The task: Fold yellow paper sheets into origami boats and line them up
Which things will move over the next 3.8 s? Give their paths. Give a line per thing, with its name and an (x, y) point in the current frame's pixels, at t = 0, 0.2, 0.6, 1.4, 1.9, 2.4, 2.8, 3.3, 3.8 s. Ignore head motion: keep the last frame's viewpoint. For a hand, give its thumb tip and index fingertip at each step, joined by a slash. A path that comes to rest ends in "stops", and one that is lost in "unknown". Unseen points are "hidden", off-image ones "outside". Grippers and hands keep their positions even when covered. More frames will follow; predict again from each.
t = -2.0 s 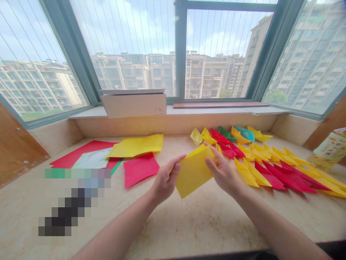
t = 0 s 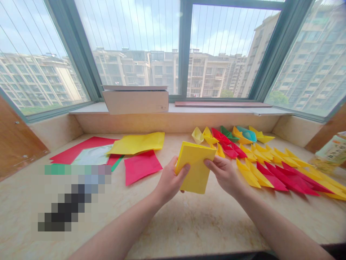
folded yellow paper sheet: (196, 168) (197, 169) (201, 174) (202, 178) (198, 173) (196, 171) (201, 166) (195, 156) (189, 151)
left hand: (191, 165)/(189, 165) (191, 168)/(191, 168) (194, 170)/(195, 172) (192, 169)/(194, 173) (187, 165)/(189, 171) (187, 166)/(189, 171) (196, 170)/(194, 169) (189, 161)/(189, 165) (186, 160)/(188, 175)
right hand: (207, 161)/(199, 158) (209, 159)/(200, 157) (206, 160)/(199, 158) (221, 168)/(199, 161) (215, 167)/(200, 165) (210, 158)/(201, 159) (216, 150)/(206, 149) (203, 159)/(195, 164) (203, 157)/(194, 170)

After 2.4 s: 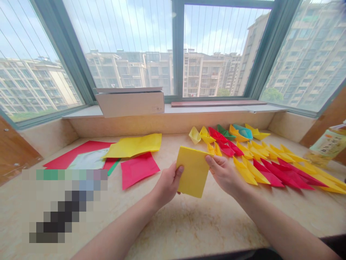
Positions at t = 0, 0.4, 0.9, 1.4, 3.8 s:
folded yellow paper sheet: (193, 172) (197, 166) (191, 156) (185, 152) (193, 170)
left hand: (184, 167)/(186, 171) (192, 171)/(191, 169) (185, 162)/(186, 165) (182, 161)/(186, 176) unknown
right hand: (206, 158)/(197, 160) (212, 149)/(202, 149) (199, 159)/(191, 165) (199, 157)/(190, 170) (201, 162)/(195, 167)

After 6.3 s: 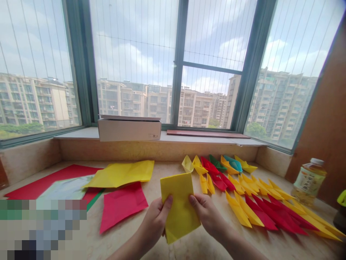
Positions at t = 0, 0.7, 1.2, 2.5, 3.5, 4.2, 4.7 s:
folded yellow paper sheet: (180, 207) (180, 195) (185, 194) (181, 189) (185, 195) (185, 202) (181, 204)
left hand: (174, 195)/(176, 210) (173, 192)/(178, 188) (173, 193)/(174, 187) (162, 186)/(162, 176) (180, 213)/(187, 197) (170, 210)/(175, 179) unknown
right hand: (190, 198)/(181, 207) (192, 191)/(190, 182) (200, 190)/(199, 175) (203, 185)/(201, 172) (191, 205)/(183, 190) (195, 195)/(192, 181) (188, 210)/(184, 204)

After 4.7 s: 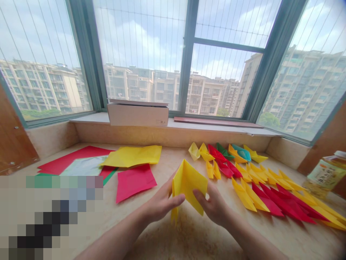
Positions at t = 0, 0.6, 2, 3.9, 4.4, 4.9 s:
folded yellow paper sheet: (188, 185) (183, 183) (188, 170) (183, 206) (181, 209) (183, 206)
right hand: (194, 190)/(190, 185) (206, 173)/(201, 165) (207, 183)/(199, 176) (200, 197)/(183, 189) (193, 205)/(179, 193) (193, 192)/(189, 195)

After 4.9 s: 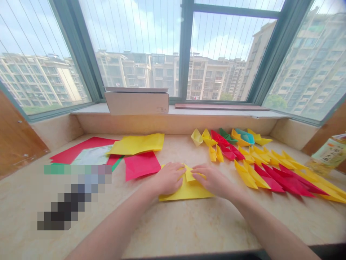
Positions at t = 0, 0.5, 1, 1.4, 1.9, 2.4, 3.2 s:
folded yellow paper sheet: (187, 186) (187, 185) (184, 187) (186, 181) (207, 158) (188, 152) (193, 155)
left hand: (183, 178)/(188, 173) (183, 176)/(187, 169) (180, 163)/(179, 156) (181, 159)/(181, 156) (192, 175)/(199, 165) (176, 153)/(184, 153) (192, 169)/(196, 158)
right hand: (195, 173)/(192, 176) (199, 173)/(198, 167) (197, 174)/(197, 176) (203, 164)/(198, 162) (216, 166)/(206, 165) (200, 187)/(192, 172) (202, 166)/(204, 171)

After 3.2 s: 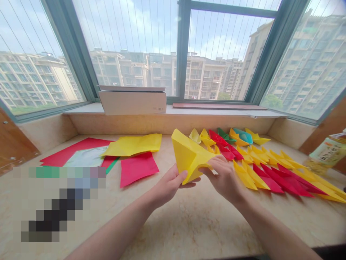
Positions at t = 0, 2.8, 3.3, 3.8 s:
folded yellow paper sheet: (191, 156) (168, 136) (170, 138) hidden
left hand: (191, 171)/(194, 159) (169, 152)/(169, 147) (168, 152)/(169, 149) unknown

